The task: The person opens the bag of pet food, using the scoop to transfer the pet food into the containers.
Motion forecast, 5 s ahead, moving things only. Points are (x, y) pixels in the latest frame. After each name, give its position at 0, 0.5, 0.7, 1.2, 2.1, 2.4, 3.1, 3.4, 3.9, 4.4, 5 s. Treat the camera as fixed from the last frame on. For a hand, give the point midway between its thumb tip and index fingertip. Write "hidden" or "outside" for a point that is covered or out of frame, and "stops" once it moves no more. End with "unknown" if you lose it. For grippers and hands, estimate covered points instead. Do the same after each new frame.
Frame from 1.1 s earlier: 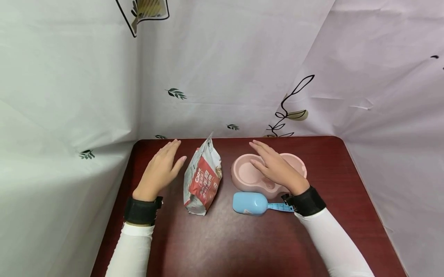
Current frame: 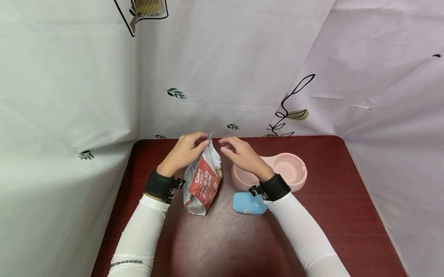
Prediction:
right hand: (221, 146) (212, 145) (209, 144) (207, 145) (208, 142) (211, 139) (211, 137) (212, 137) (212, 140) stops

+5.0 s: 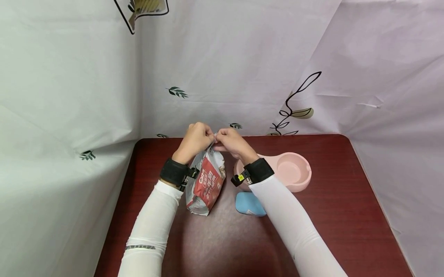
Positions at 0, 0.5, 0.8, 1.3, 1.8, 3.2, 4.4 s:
left hand: (212, 138) (213, 137) (211, 141) (211, 143) (208, 142) (204, 148) (194, 150)
right hand: (217, 139) (216, 139) (213, 142) (211, 143) (214, 144) (215, 145) (227, 153)

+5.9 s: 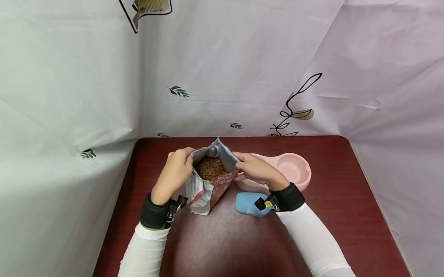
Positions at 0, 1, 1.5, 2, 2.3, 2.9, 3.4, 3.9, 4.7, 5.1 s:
red and white pet food bag: (210, 176) (185, 155) (192, 157) (194, 161) stops
left hand: (196, 154) (178, 131) (194, 139) (206, 152) (206, 152) (202, 148) stops
right hand: (230, 161) (204, 155) (215, 161) (222, 172) (223, 173) (254, 173) (274, 189) (277, 208) (275, 210) (274, 212)

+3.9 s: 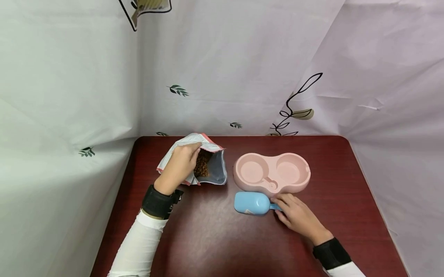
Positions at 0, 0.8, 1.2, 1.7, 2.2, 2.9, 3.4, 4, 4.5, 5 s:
blue plastic scoop: (259, 204) (259, 204) (257, 207) (254, 205) (253, 202) (253, 202) (258, 184) (238, 176) (223, 173) (221, 172)
right hand: (276, 208) (274, 210) (273, 212) (270, 214) (268, 210) (269, 213) (272, 195) (256, 187) (240, 181) (236, 179)

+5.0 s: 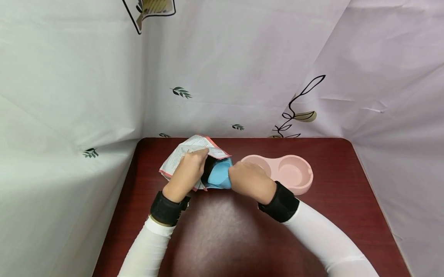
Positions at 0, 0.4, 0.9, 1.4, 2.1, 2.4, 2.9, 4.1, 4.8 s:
blue plastic scoop: (223, 173) (218, 174) (216, 174) (214, 173) (213, 173) (214, 172) (218, 173) (257, 176) (273, 179)
right hand: (238, 181) (230, 179) (225, 179) (222, 178) (220, 178) (222, 179) (229, 184) (274, 188) (292, 190)

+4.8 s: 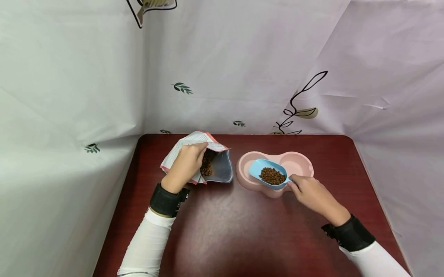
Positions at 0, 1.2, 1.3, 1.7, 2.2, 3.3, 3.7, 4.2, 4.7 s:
blue plastic scoop: (274, 175) (278, 171) (278, 171) (279, 169) (279, 166) (262, 166) (246, 168) (232, 169) (228, 169)
right hand: (292, 186) (295, 177) (295, 176) (292, 175) (295, 172) (282, 175) (263, 173) (250, 176) (243, 173)

